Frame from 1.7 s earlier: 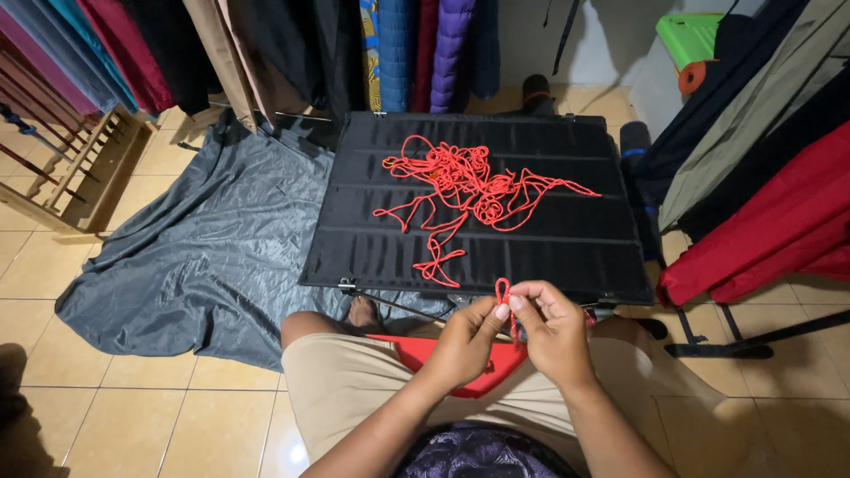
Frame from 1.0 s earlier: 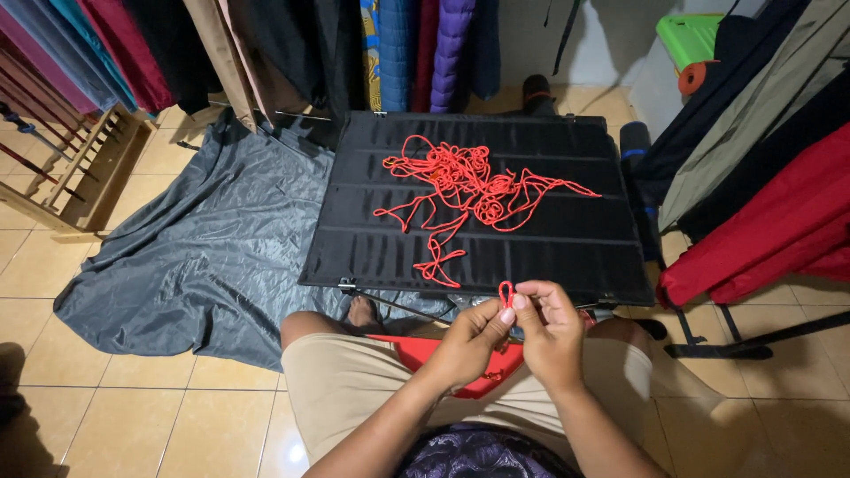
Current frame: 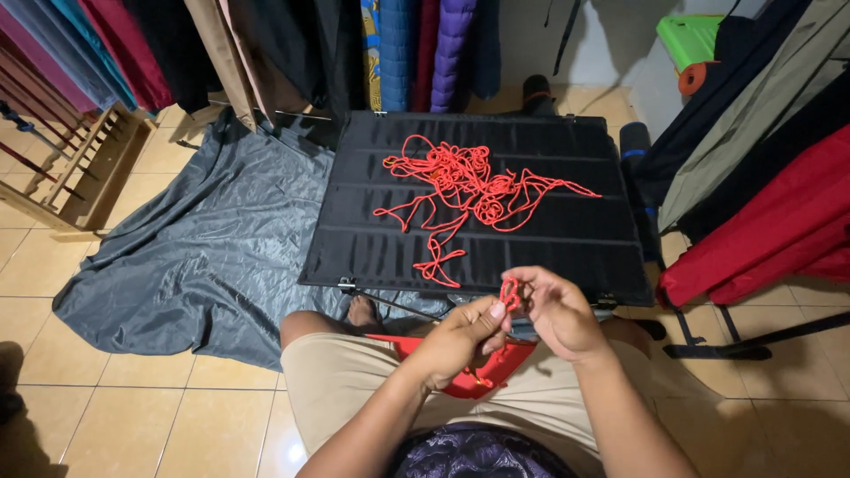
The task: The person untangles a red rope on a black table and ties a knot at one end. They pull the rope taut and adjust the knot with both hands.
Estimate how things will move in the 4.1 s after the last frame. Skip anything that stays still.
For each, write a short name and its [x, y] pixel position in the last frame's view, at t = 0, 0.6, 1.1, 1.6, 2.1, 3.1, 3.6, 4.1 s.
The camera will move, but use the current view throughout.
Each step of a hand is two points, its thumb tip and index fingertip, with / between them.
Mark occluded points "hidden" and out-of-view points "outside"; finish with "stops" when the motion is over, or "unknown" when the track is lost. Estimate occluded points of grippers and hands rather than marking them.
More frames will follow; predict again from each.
short red rope with looped end: [510, 296] [511, 287] [506, 268] [447, 254] [435, 246] [447, 251] [437, 246] [472, 260]
left hand: [504, 303]/[508, 327] [509, 300]/[503, 327] [493, 281]/[503, 303] [442, 256]/[463, 271] [428, 253]/[448, 268] [442, 257]/[462, 270] [433, 252]/[452, 268] [465, 265]/[479, 284]
right hand: [535, 285]/[505, 279] [496, 297]/[500, 304] [497, 273]/[499, 283] [467, 324]/[480, 304] [469, 331]/[467, 325] [466, 323]/[479, 313] [467, 341]/[467, 324] [519, 313]/[507, 307]

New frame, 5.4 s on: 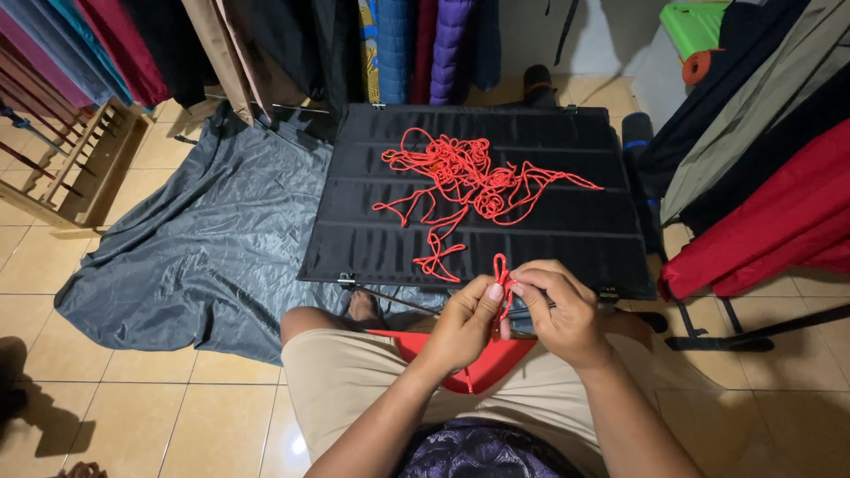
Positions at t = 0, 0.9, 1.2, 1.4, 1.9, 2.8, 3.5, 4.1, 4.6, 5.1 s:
short red rope with looped end: [503, 281] [509, 289] [510, 291] [515, 298] [512, 306] [519, 273] [515, 266] [471, 240] [497, 263] [504, 282]
left hand: [497, 286]/[516, 296] [506, 295]/[512, 318] [506, 297]/[511, 322] [509, 302]/[512, 327] [507, 302]/[513, 324] [523, 282]/[533, 266] [511, 268]/[521, 291] [468, 244]/[481, 266] [494, 271]/[500, 288] [499, 287]/[505, 309]
right hand: [514, 281]/[513, 277] [518, 294]/[518, 282] [516, 294]/[520, 275] [520, 310]/[519, 246] [512, 308]/[508, 300] [523, 271]/[518, 262] [516, 266]/[512, 250] [475, 339]/[468, 334] [497, 322]/[495, 326] [516, 298]/[508, 296]

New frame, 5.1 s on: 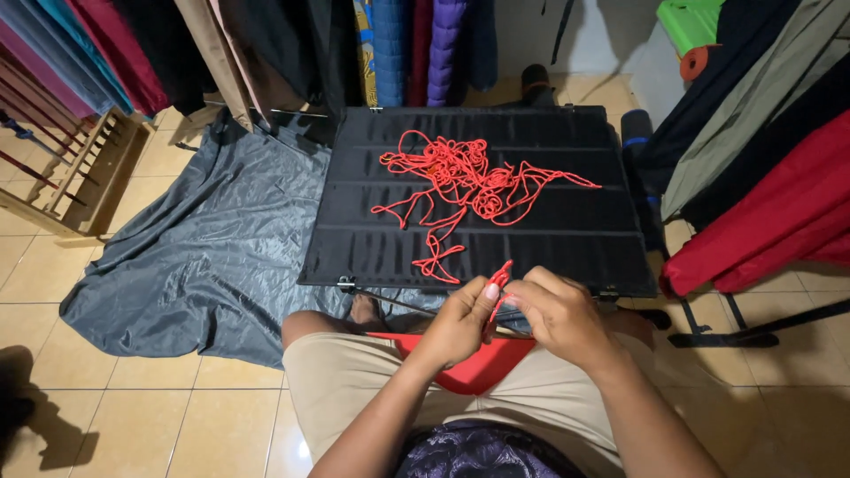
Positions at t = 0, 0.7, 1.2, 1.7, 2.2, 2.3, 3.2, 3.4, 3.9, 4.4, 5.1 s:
short red rope with looped end: [499, 280] [503, 289] [503, 289] [499, 289] [502, 291] [502, 292] [510, 312] [508, 311] [510, 305] [520, 285] [517, 301]
left hand: [495, 286]/[501, 308] [505, 300]/[502, 325] [509, 298]/[507, 318] [508, 301]/[508, 320] [504, 303]/[504, 321] [506, 302]/[508, 323] [511, 321]/[505, 345] [507, 313]/[507, 337] [511, 311]/[520, 283] [521, 286]/[526, 313] [514, 292]/[518, 318]
right hand: [512, 296]/[503, 294] [517, 284]/[513, 276] [509, 289]/[509, 276] [508, 290]/[509, 281] [515, 291]/[511, 280] [515, 290]/[511, 278] [510, 321]/[498, 306] [508, 317]/[502, 312] [513, 298]/[507, 297] [525, 276]/[520, 276] [524, 286]/[516, 285]

